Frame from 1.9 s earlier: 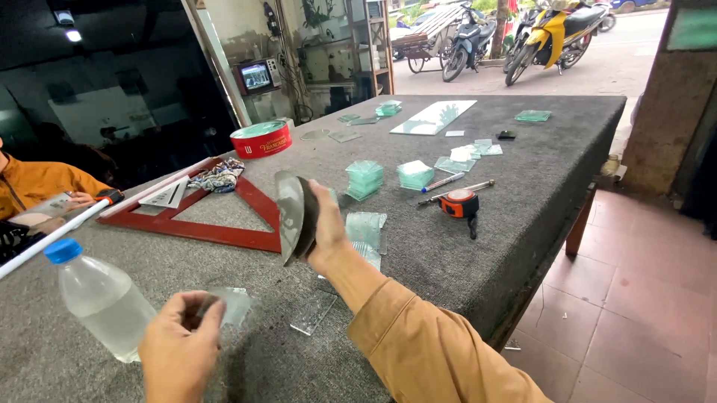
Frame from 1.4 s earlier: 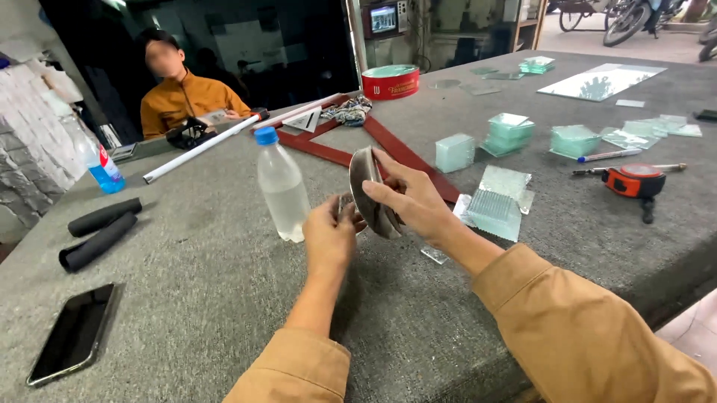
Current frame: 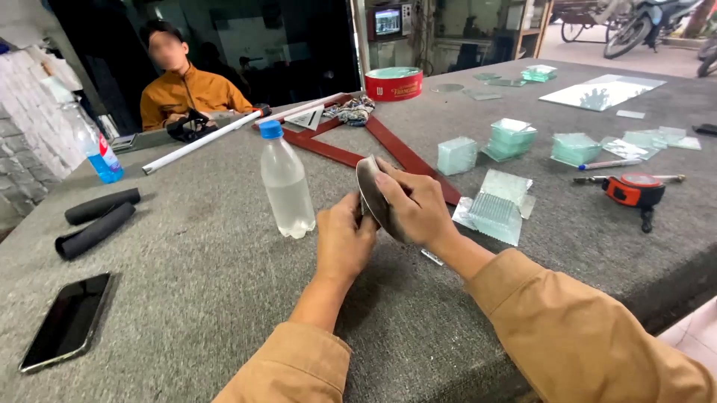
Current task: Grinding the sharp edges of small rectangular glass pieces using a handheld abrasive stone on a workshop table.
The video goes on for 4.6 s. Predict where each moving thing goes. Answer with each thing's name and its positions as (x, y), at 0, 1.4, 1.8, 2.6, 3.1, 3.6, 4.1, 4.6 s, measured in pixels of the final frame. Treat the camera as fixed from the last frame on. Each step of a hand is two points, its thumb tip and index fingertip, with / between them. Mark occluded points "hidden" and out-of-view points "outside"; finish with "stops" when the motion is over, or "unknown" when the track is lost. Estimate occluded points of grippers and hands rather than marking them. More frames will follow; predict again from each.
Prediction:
grey half-round abrasive stone: (379, 198) (395, 183) (364, 208) (390, 214) (381, 212) (392, 209) (401, 197) (405, 191)
small rectangular clear glass piece: (363, 206) (358, 205) (341, 207) (348, 205) (341, 205) (348, 202) (359, 195) (349, 198)
left hand: (372, 212)/(374, 213) (361, 201)/(370, 195) (337, 208)/(350, 200) (340, 202)/(350, 197) (339, 200)/(347, 196) (343, 201)/(350, 196) (354, 201)/(358, 194) (346, 205)/(346, 192)
right hand: (375, 172)/(372, 168) (392, 154)/(398, 148) (353, 191)/(353, 173) (372, 188)/(369, 179) (368, 194)/(361, 181) (374, 190)/(372, 174) (391, 165)/(393, 161) (399, 162)/(405, 158)

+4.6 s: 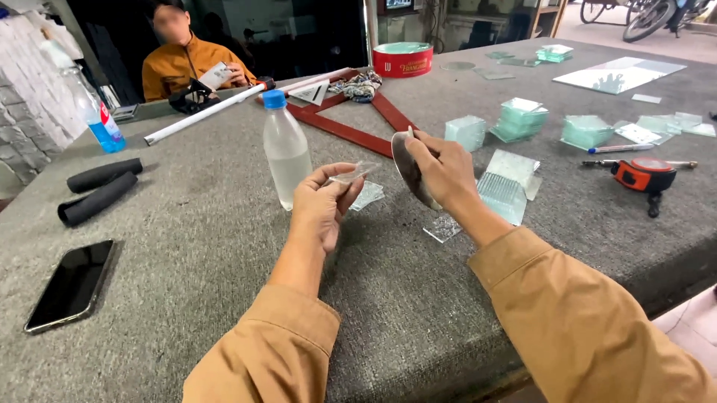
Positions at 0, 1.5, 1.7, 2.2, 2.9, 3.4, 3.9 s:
grey half-round abrasive stone: (411, 169) (379, 179) (392, 179) (389, 174) (388, 181) (389, 178) (380, 184)
small rectangular clear glass piece: (353, 174) (358, 187) (368, 194) (368, 190) (365, 190) (367, 187) (362, 199)
left hand: (350, 181)/(350, 168) (377, 190)/(378, 180) (381, 197)/(383, 194) (374, 195)/(378, 201) (371, 189)/(376, 194) stops
right hand: (406, 138)/(412, 134) (373, 161)/(380, 139) (394, 148)/(397, 139) (392, 145)/(396, 136) (389, 145)/(394, 141) (390, 148)/(397, 139) (378, 175)/(382, 145)

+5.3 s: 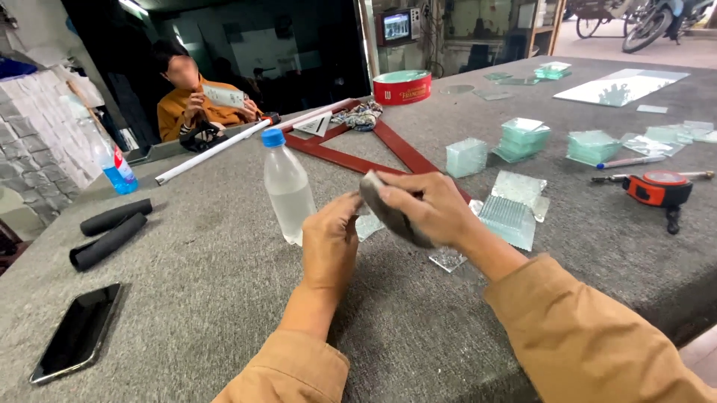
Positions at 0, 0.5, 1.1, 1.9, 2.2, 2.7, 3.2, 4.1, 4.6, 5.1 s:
grey half-round abrasive stone: (390, 210) (395, 207) (410, 200) (384, 195) (385, 194) (385, 195) (394, 192) (383, 199) (421, 176) (405, 186)
small rectangular clear glass piece: (361, 208) (361, 206) (371, 210) (361, 215) (368, 217) (371, 224) (372, 225) (369, 236) (378, 219) (360, 215)
left hand: (354, 208)/(372, 195) (350, 217)/(368, 195) (361, 213)/(376, 197) (373, 215)/(381, 212) (378, 221)/(382, 227) (380, 229)/(384, 234) (380, 232)/(389, 231) (371, 246)/(368, 246) (385, 216)/(391, 213) (375, 206)/(375, 206)
right hand: (378, 192)/(376, 179) (389, 188)/(377, 176) (399, 170)/(391, 173) (379, 190)/(386, 156) (378, 186)/(390, 153) (380, 188)/(392, 158) (398, 175)/(402, 156) (385, 195)/(387, 163) (412, 158)/(419, 143) (403, 171)/(408, 145)

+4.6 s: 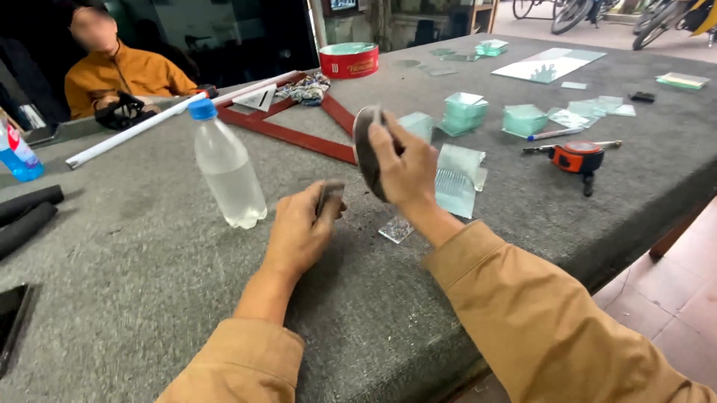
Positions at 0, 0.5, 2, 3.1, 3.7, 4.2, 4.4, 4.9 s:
grey half-round abrasive stone: (372, 152) (355, 162) (328, 191) (345, 166) (341, 188) (341, 171) (324, 191) (335, 171)
small rectangular clear glass piece: (329, 197) (311, 194) (305, 209) (295, 188) (312, 193) (294, 193) (293, 193) (308, 199)
left hand: (336, 193)/(343, 191) (326, 184)/(327, 184) (319, 201)/(316, 192) (297, 174)/(306, 175) (322, 192)/(327, 195) (288, 176)/(279, 184) (288, 177)/(282, 178) (301, 185)/(304, 184)
right hand: (362, 133)/(370, 118) (352, 146)/(358, 119) (329, 190)/(325, 150) (344, 147)/(340, 119) (324, 166)/(342, 197) (338, 162)/(340, 129) (314, 201)/(318, 158) (325, 160)/(340, 135)

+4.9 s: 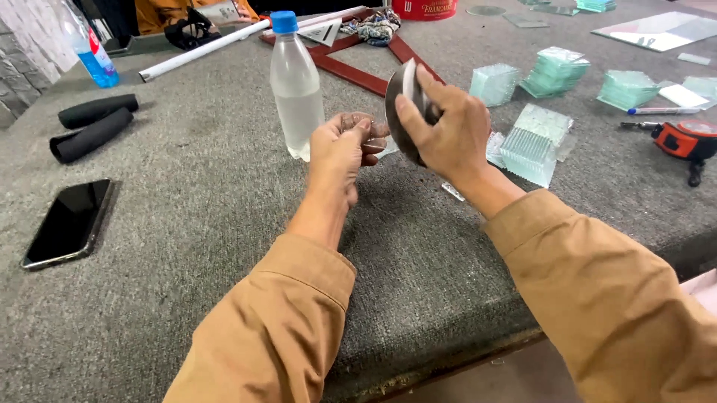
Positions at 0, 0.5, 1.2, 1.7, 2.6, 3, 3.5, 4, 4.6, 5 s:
grey half-round abrasive stone: (409, 112) (423, 99) (439, 94) (428, 93) (427, 104) (427, 107) (415, 108) (412, 110) (446, 90) (443, 85)
small rectangular clear glass piece: (373, 139) (379, 134) (382, 124) (380, 121) (403, 109) (396, 121) (390, 113) (390, 129) (415, 135) (415, 135)
left hand: (369, 123)/(372, 122) (372, 115)/(371, 115) (368, 109)/(369, 113) (365, 108)/(369, 109) (413, 104)/(408, 112) (396, 128)/(402, 138) (394, 129)/(405, 128) (396, 135)/(398, 125) (419, 143)/(424, 145) (416, 143)/(421, 139)
right hand: (405, 97)/(420, 73) (421, 78)/(435, 55) (434, 82)/(451, 47) (421, 86)/(446, 47) (438, 76)/(438, 46) (432, 87)/(432, 54) (416, 84)/(416, 60) (407, 91)/(421, 59) (467, 52)/(467, 44) (448, 55)/(465, 38)

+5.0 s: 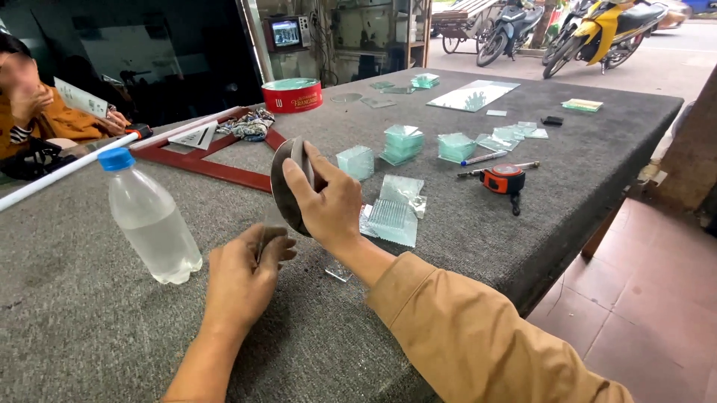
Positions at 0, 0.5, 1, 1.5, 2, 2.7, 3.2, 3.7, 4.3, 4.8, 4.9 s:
grey half-round abrasive stone: (291, 186) (324, 173) (321, 172) (316, 180) (348, 166) (319, 192) (312, 201) (309, 211) (304, 212) (317, 188) (320, 183)
small rectangular clear glass piece: (272, 240) (264, 225) (252, 230) (262, 243) (255, 246) stops
clear water bottle with blue cap: (150, 219) (150, 219) (150, 219) (150, 219) (150, 219) (159, 210) (230, 197) (238, 203) (235, 201) (121, 218) (125, 214)
left hand: (282, 242)/(289, 235) (255, 224)/(266, 221) (254, 235)/(234, 223) (265, 257)/(250, 230) (357, 274)/(325, 259) (195, 231)/(128, 208) (219, 233)/(211, 178) (212, 235)/(224, 183) (208, 234)/(221, 183) (160, 238)/(83, 224) (165, 238)/(84, 220)
right hand: (283, 164)/(302, 142) (326, 143)/(338, 135) (322, 144)/(334, 133) (323, 155)/(320, 142) (370, 134)/(342, 152) (332, 179)/(315, 183) (323, 186)/(306, 191) (314, 192)/(298, 199) (308, 195)/(299, 199) (326, 176)/(313, 179) (329, 172)/(315, 176)

